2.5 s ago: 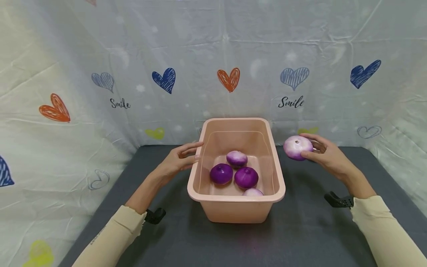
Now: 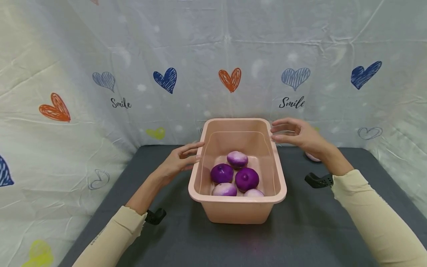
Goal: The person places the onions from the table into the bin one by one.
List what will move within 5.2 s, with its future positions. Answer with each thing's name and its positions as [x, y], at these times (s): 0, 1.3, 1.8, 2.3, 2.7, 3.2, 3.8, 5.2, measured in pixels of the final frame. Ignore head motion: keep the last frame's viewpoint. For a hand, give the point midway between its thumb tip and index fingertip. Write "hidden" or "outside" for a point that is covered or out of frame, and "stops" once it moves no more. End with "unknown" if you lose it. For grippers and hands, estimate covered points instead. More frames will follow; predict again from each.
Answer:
right hand: [260, 132] [313, 153] [315, 151] [308, 147] [305, 147] [300, 147] [302, 148] [305, 149]

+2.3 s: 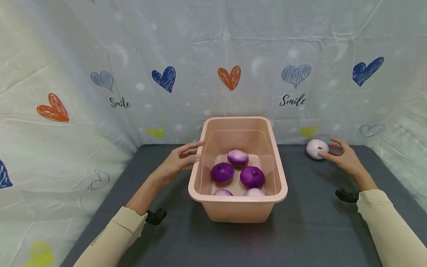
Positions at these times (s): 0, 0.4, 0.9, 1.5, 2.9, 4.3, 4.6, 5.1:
pale purple onion: [317, 149] [317, 149] [318, 149] [320, 150] [320, 151] [291, 129] [282, 127] [267, 125]
right hand: [309, 145] [306, 145] [300, 145] [303, 146] [306, 147] [278, 126] [271, 125] [257, 122]

